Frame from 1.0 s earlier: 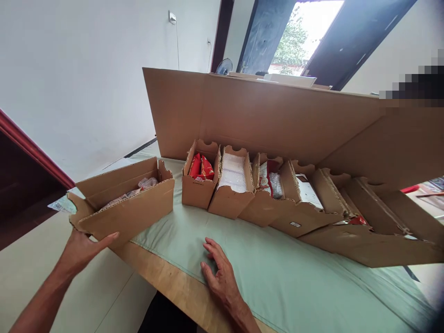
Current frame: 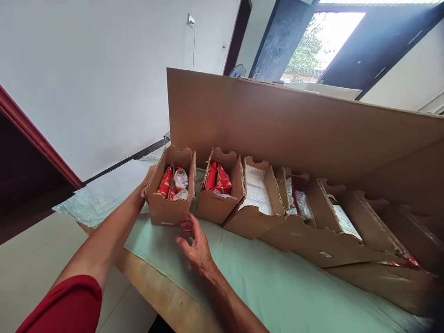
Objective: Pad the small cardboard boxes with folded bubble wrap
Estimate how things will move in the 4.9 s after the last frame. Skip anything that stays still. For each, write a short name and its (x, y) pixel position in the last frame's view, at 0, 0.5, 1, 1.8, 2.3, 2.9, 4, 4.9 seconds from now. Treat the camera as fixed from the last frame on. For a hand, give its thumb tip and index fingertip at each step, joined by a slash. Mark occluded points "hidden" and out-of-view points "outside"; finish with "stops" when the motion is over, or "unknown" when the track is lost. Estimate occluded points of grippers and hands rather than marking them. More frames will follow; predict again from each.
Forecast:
small cardboard box with red snack packets and bubble wrap: (172, 186) (177, 180) (182, 173) stops
right hand: (177, 240)/(185, 213) (175, 232)/(187, 205) (214, 249)/(221, 228) (207, 237)/(218, 216) (259, 260)/(262, 245) (277, 265)/(273, 250) (349, 294)/(349, 274) (331, 291)/(316, 279)

